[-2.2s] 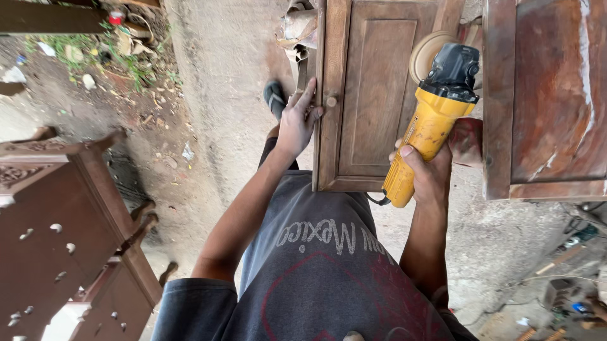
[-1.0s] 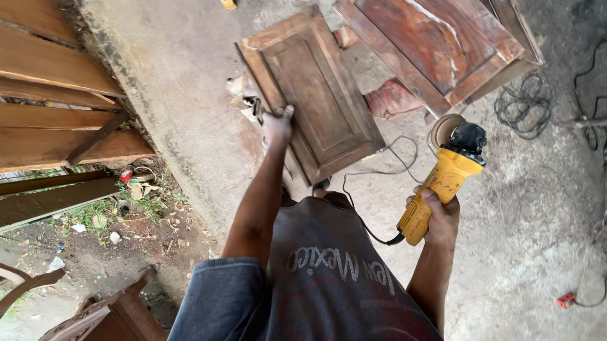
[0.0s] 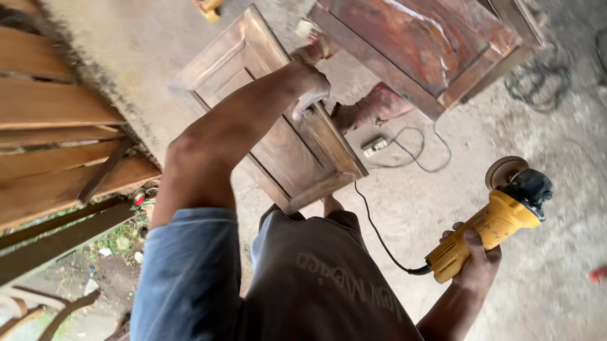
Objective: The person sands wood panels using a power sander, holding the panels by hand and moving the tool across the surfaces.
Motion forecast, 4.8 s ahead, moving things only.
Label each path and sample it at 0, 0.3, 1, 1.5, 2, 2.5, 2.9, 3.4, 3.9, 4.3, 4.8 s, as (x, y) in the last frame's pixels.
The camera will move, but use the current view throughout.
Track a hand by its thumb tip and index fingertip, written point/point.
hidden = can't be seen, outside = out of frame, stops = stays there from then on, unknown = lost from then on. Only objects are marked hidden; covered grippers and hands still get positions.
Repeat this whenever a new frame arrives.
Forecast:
yellow power sander: (493, 221) (468, 240) (361, 187) (331, 215) (328, 219) (329, 217) (332, 216) (332, 214) (324, 213) (324, 208) (329, 205)
sanded wooden cabinet door panel: (270, 118) (282, 116) (302, 144) (302, 144) (308, 154) (310, 158) stops
left hand: (300, 104)/(311, 90) (312, 93)/(315, 88) (288, 217)/(283, 211) (284, 219)/(293, 207) (270, 220)/(283, 199) (269, 221)/(281, 200) stops
right hand: (468, 231)/(474, 222) (443, 249)/(451, 242) (361, 216)/(359, 197) (338, 241)/(333, 221) (337, 245)/(331, 225) (338, 245)/(332, 224) (339, 243)/(334, 221) (339, 242)/(335, 221) (333, 241)/(328, 221) (333, 237)/(328, 217) (336, 235)/(332, 215)

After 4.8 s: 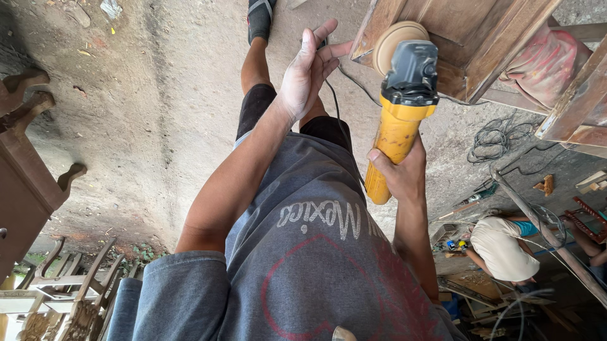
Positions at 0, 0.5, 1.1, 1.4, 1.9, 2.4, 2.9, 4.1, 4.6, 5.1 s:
yellow power sander: (402, 114) (400, 111) (405, 113) (381, 121) (392, 124) (388, 126) (384, 125) (398, 118) (440, 131) (398, 122)
sanded wooden cabinet door panel: (455, 27) (454, 25) (453, 26) (451, 31) (450, 33) (449, 32) (450, 32) (453, 33) (464, 26) (474, 14)
left hand: (302, 35)/(333, 22) (303, 36)/(332, 20) (301, 37)/(330, 20) (302, 36)/(332, 21) (300, 37)/(331, 20) (301, 38)/(330, 21) (298, 35)/(328, 19) (301, 36)/(328, 20) (331, 35)/(342, 26) (311, 37)/(344, 44)
right hand: (371, 151)/(388, 125) (370, 149)/(386, 121) (374, 151)/(389, 124) (358, 160)/(373, 131) (366, 161)/(382, 133) (365, 163)/(380, 137) (361, 162)/(377, 136) (370, 155)/(387, 127) (404, 160)/(420, 140) (376, 159)/(391, 133)

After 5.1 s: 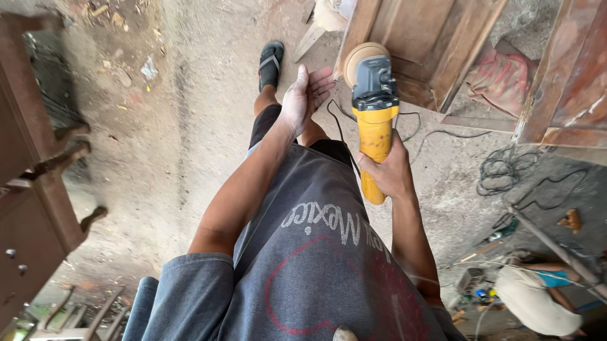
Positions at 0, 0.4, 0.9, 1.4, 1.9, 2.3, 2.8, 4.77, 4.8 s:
yellow power sander: (374, 121) (371, 91) (487, 127) (481, 221) (505, 216) (515, 206) (511, 197) (347, 116) (344, 110)
sanded wooden cabinet door panel: (419, 33) (415, 17) (428, 26) (457, 28) outside outside outside hidden hidden
left hand: (300, 66)/(329, 71) (297, 67)/(323, 64) (285, 77)/(295, 74) (339, 67)/(336, 61) (345, 65)/(338, 63) (349, 65)/(340, 58) (389, 15)/(364, 2) unknown
right hand: (359, 155)/(370, 132) (356, 125)/(366, 102) (456, 153)/(464, 131) (463, 227)/(464, 213) (487, 220)/(491, 205) (495, 210)/(499, 196) (487, 201)/(489, 189) (314, 115)/(335, 121) (313, 108)/(334, 116)

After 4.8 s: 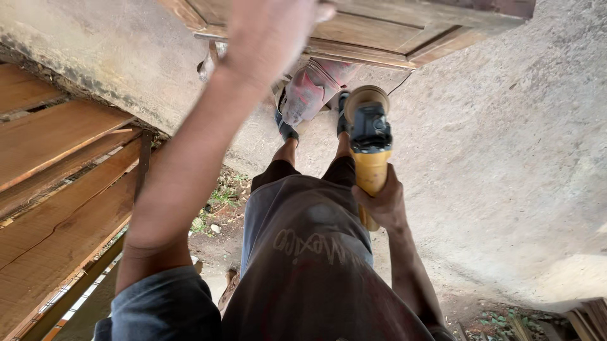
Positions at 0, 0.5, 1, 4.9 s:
yellow power sander: (371, 156) (338, 129) (336, 121) (360, 122)
sanded wooden cabinet door panel: hidden (357, 13) outside hidden
right hand: (356, 186)/(372, 167) (327, 158)/(341, 138) (322, 150)/(342, 122) (350, 151)/(367, 133)

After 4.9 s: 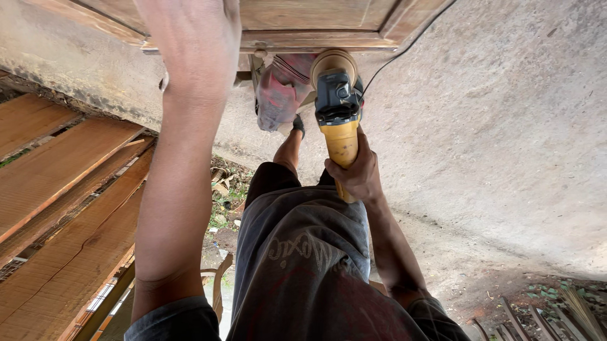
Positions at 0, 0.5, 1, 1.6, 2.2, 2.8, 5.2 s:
yellow power sander: (339, 123) (380, 135) (365, 131) (370, 130) (373, 133) (383, 132) (389, 159)
sanded wooden cabinet door panel: hidden hidden (258, 14) (260, 16) (257, 20) (257, 18) (193, 23)
right hand: (331, 158)/(349, 134) (366, 169)/(382, 153) (354, 167)/(370, 146) (357, 166)/(373, 146) (359, 167)/(376, 149) (368, 166)/(386, 148) (363, 190)/(381, 169)

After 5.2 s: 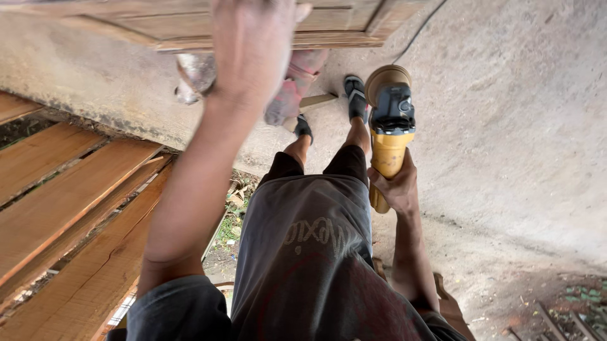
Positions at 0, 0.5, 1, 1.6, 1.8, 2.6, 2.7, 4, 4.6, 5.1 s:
yellow power sander: (390, 137) (338, 150) (234, 148) (184, 117) (192, 115) (214, 180) (221, 182) (364, 226) (434, 244) (413, 251)
sanded wooden cabinet door panel: (204, 19) (188, 28) (167, 39) (154, 41) (150, 42) (149, 41) (158, 42) (228, 80) (214, 96) (303, 50)
right hand: (367, 169)/(384, 150) (325, 184)/(338, 162) (230, 182)/(244, 156) (181, 155)/(198, 135) (194, 159)/(202, 136) (206, 156)/(213, 140) (212, 157)/(222, 150) (322, 247)/(348, 224) (395, 271)/(416, 233) (374, 272)/(399, 231)

